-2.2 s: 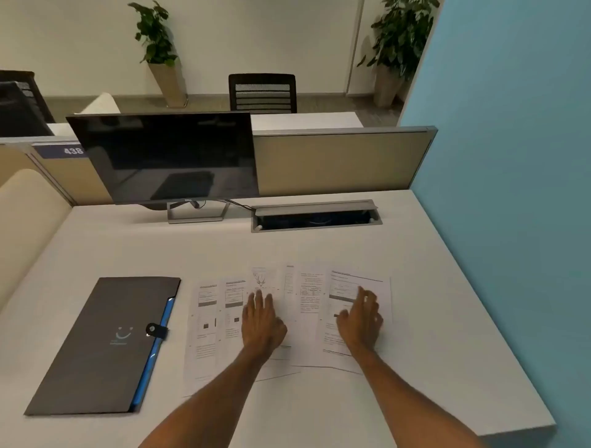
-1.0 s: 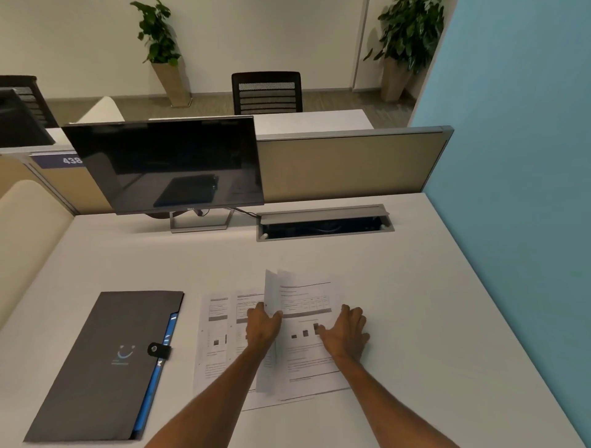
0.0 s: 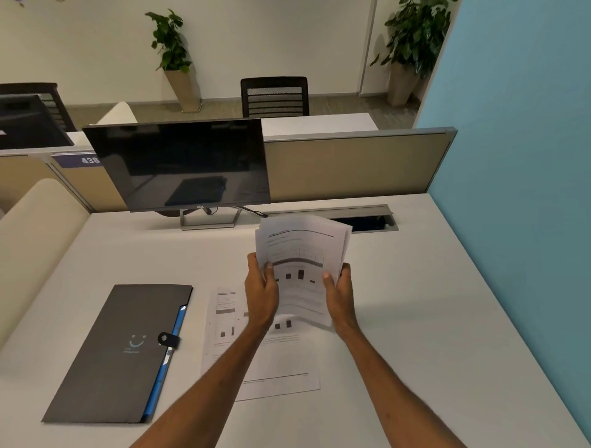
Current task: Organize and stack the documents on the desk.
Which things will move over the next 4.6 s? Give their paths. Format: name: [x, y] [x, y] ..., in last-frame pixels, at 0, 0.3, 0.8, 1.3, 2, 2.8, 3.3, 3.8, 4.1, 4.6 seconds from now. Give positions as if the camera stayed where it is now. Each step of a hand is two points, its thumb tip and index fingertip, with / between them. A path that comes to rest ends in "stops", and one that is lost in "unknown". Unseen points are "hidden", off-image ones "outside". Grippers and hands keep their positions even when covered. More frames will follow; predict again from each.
stack of printed paper documents: [300, 270] [299, 275] [282, 300] [275, 334] [258, 336] [247, 274] [254, 287] [245, 306] [242, 343] [242, 344]
left hand: [269, 264]/[267, 260] [273, 282]/[266, 277] [250, 295]/[245, 289] [223, 333]/[206, 321] [227, 327]/[224, 323] [220, 276]/[210, 268] [226, 298]/[215, 284] [216, 306]/[211, 301] [186, 330]/[179, 315] [150, 362]/[132, 348]
right hand: [326, 273]/[330, 265] [318, 288]/[329, 275] [314, 297]/[315, 294] [308, 327]/[317, 319] [288, 327]/[296, 319] [276, 274]/[277, 270] [280, 299]/[288, 276] [281, 305]/[280, 311] [280, 335]/[279, 339] [281, 337]/[279, 344]

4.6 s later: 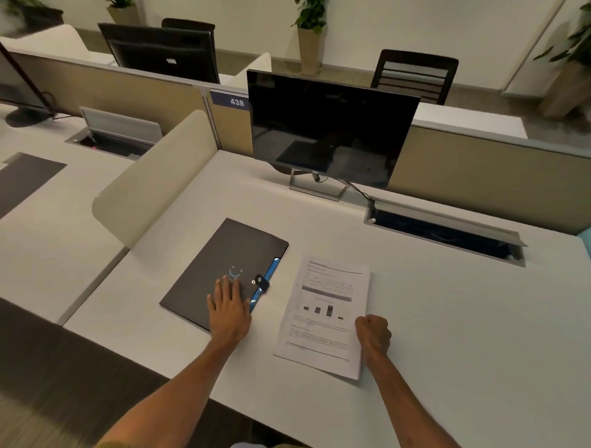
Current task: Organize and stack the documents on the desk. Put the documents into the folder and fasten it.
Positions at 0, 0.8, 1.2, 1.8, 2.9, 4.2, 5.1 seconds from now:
stack of printed paper documents: [325, 316] [318, 312] [316, 312] [311, 311] [289, 285] [280, 264] hidden
dark gray folder with blue pockets: [227, 275] [232, 271] [232, 265] [233, 230] [239, 259] [244, 269] [242, 265]
left hand: [247, 296]/[235, 278] [252, 305]/[248, 275] [234, 293]/[233, 267] [211, 224]/[217, 222] [239, 249]/[242, 249] [255, 274]/[251, 283] [259, 284]/[258, 286]
right hand: [364, 325]/[362, 332] [352, 325]/[355, 331] [347, 327]/[345, 332] [345, 319]/[340, 322] [330, 288]/[324, 282] [273, 279]/[268, 286] [285, 279]/[292, 277]

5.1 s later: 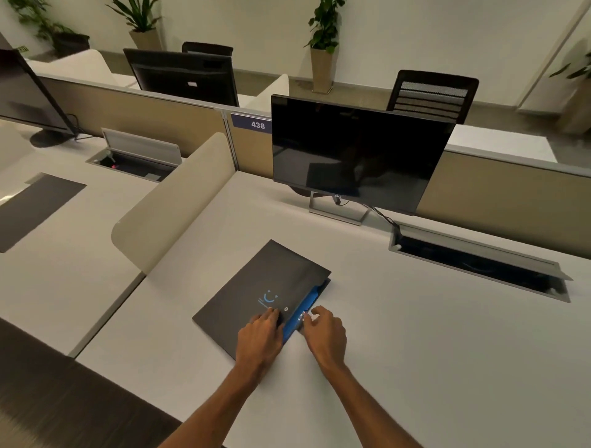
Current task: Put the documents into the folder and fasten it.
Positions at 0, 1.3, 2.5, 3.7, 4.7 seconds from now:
dark gray folder with blue pockets: [263, 297] [273, 302] [274, 305] [246, 251] [257, 211]
left hand: [282, 319]/[280, 321] [295, 322]/[302, 297] [274, 316]/[273, 291] [231, 258]/[231, 238] [244, 218]/[244, 202]
right hand: [309, 314]/[315, 310] [307, 317]/[310, 301] [309, 333]/[312, 302] [256, 268]/[270, 249] [265, 226]/[279, 211]

